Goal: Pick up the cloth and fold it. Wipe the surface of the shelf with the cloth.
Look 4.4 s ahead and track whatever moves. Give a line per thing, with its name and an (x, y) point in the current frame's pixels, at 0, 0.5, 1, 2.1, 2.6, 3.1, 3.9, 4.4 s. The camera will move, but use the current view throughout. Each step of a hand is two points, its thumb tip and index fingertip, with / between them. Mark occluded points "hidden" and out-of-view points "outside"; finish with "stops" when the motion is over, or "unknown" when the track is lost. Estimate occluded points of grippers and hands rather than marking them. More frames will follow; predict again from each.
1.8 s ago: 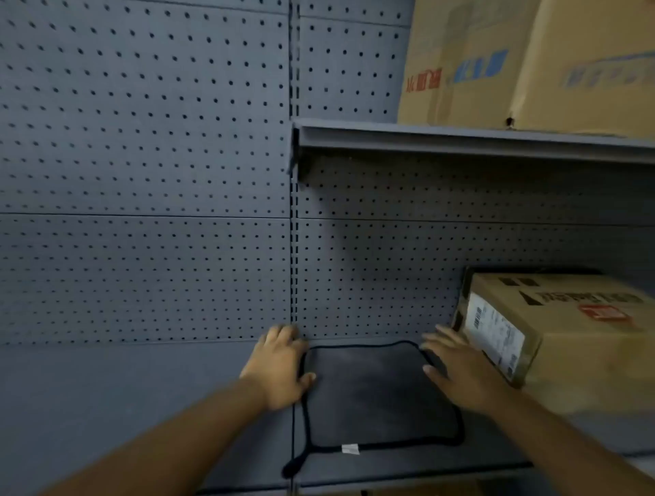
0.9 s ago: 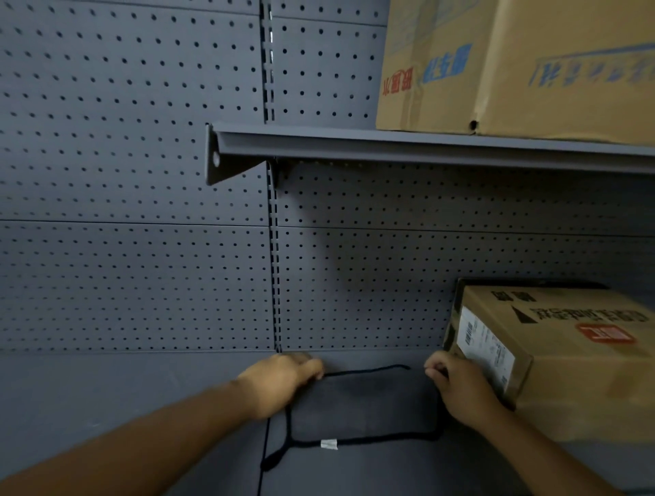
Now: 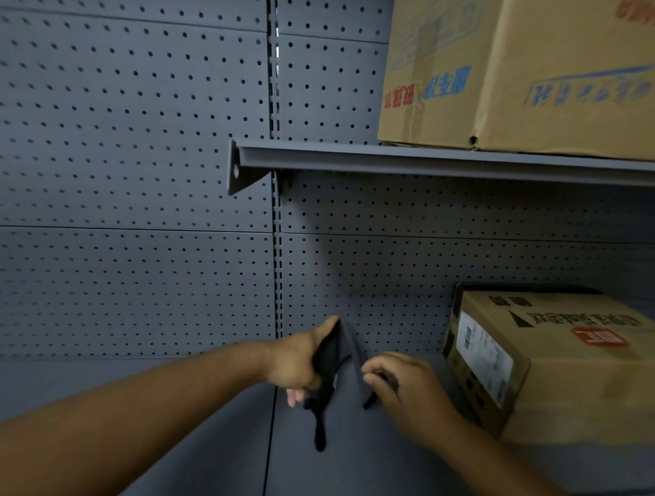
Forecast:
dark gray cloth with black trim: (340, 368) (334, 346) (308, 357) (286, 410) (278, 386) (278, 388) (263, 421) (259, 389)
left hand: (316, 385)/(331, 312) (314, 373)/(318, 304) (284, 370)/(299, 302) (173, 436)/(178, 390) (104, 457)/(102, 418) (105, 453)/(105, 416) (65, 456)/(67, 424) (65, 455)/(65, 425)
right hand: (365, 373)/(362, 373) (319, 395)/(310, 376) (340, 350)/(339, 330) (266, 413)/(273, 378) (255, 389)/(262, 356) (255, 391)/(263, 362) (239, 425)/(247, 385) (236, 394)/(246, 363)

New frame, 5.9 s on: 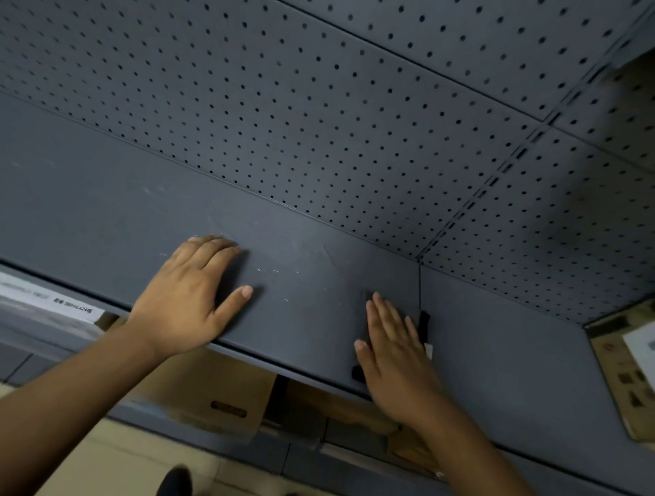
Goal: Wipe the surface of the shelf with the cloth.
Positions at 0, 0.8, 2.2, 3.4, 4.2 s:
dark gray cloth with black trim: (391, 343) (371, 271) (348, 262) (326, 249) (300, 259)
left hand: (250, 286)/(236, 253) (211, 267)/(198, 238) (177, 254)/(169, 225) (95, 224)/(91, 197) (90, 221)/(99, 193)
right hand: (361, 337)/(374, 297) (345, 263)/(356, 237) (322, 255)/(337, 230) (299, 246)/(314, 220) (273, 248)/(293, 222)

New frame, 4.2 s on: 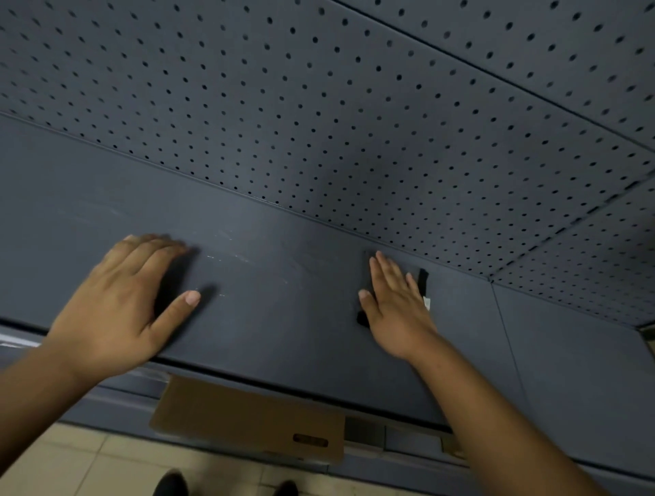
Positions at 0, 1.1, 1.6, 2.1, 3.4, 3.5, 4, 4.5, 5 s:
dark gray cloth with black trim: (393, 297) (371, 306) (362, 277) (346, 344) (316, 333) (317, 312) (320, 252) (281, 321) (289, 247)
left hand: (195, 289)/(184, 248) (135, 272)/(135, 230) (136, 268)/(125, 237) (139, 272)/(132, 238) (94, 255)/(92, 216) (78, 255)/(73, 214) (77, 254)/(70, 222) stops
right hand: (365, 287)/(376, 255) (341, 300)/(356, 264) (333, 271)/(346, 241) (312, 346)/(330, 299) (281, 332)/(301, 285) (283, 309)/(303, 267) (291, 247)/(306, 219) (245, 325)/(269, 278) (259, 243)/(277, 213)

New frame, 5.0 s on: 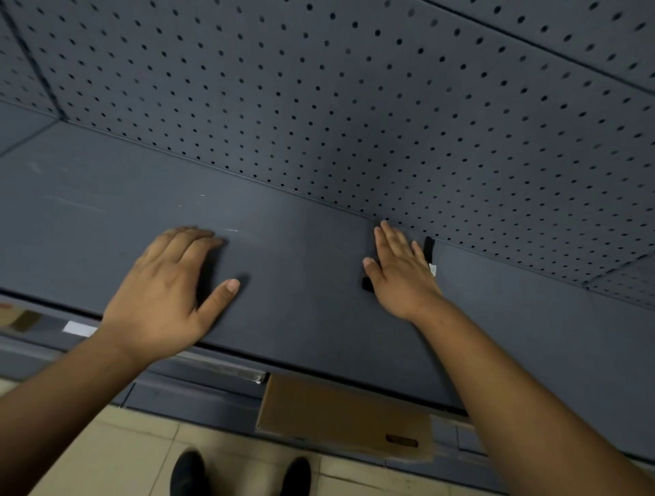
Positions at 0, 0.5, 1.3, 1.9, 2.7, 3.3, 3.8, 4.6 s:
dark gray cloth with black trim: (397, 261) (394, 329) (375, 249) (358, 316) (339, 290) (326, 275) (321, 251) (299, 245)
left hand: (235, 279)/(215, 245) (226, 274)/(211, 243) (182, 254)/(165, 225) (182, 258)/(169, 228) (172, 259)/(164, 230) (129, 239)/(120, 209) (123, 236)/(116, 208) (127, 245)/(130, 217)
right hand: (369, 258)/(380, 227) (359, 330)/(372, 283) (345, 246)/(358, 216) (323, 317)/(339, 272) (304, 285)/(322, 246) (291, 269)/(311, 234) (288, 247)/(306, 214) (268, 241)/(287, 209)

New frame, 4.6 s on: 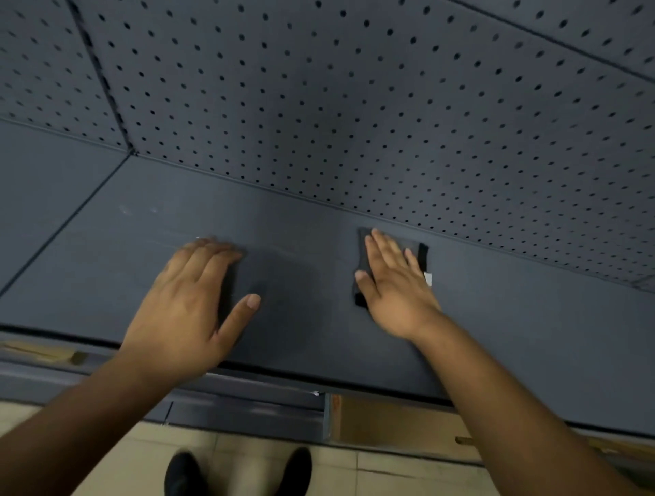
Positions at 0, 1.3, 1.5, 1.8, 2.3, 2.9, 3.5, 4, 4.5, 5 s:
dark gray cloth with black trim: (391, 271) (359, 246) (357, 239) (348, 305) (336, 278) (318, 285) (305, 271) (304, 235) (275, 315) (282, 233)
left hand: (256, 293)/(237, 257) (185, 267)/(164, 233) (182, 267)/(163, 235) (175, 268)/(161, 240) (143, 262)/(129, 233) (135, 264)/(125, 235) (141, 267)/(130, 235) (138, 263)/(125, 235) (120, 260)/(117, 230) (95, 260)/(87, 229)
right hand: (362, 269)/(371, 234) (329, 244)/(342, 214) (327, 237)/(340, 207) (313, 309)/(328, 262) (302, 278)/(318, 238) (281, 287)/(300, 245) (270, 270)/(290, 232) (269, 235)/(288, 203) (234, 325)/(260, 270) (248, 230)/(270, 198)

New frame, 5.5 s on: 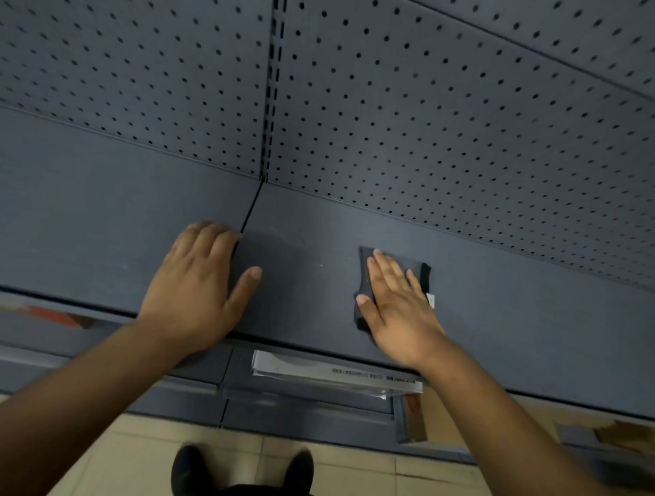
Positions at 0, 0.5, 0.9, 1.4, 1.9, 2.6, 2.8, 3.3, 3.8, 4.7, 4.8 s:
dark gray cloth with black trim: (393, 291) (375, 264) (367, 236) (347, 304) (335, 231) (305, 303) (308, 274) (307, 216) (266, 295) (269, 225) (254, 248)
left hand: (253, 267)/(230, 243) (220, 254)/(197, 226) (217, 254)/(198, 227) (170, 237)/(154, 214) (168, 243)/(154, 218) (163, 247)/(156, 223) (165, 248)/(153, 223) (165, 242)/(153, 219) (145, 240)/(151, 220) (36, 218)/(39, 197) (37, 219)/(40, 198)
right hand: (363, 294)/(372, 256) (346, 263)/(359, 230) (340, 234)/(353, 207) (314, 311)/(329, 265) (306, 228)/(319, 202) (269, 309)/(292, 264) (273, 276)/(293, 237) (275, 215)/(290, 188) (228, 304)/(253, 255) (235, 224)/(257, 194) (217, 248)/(245, 213)

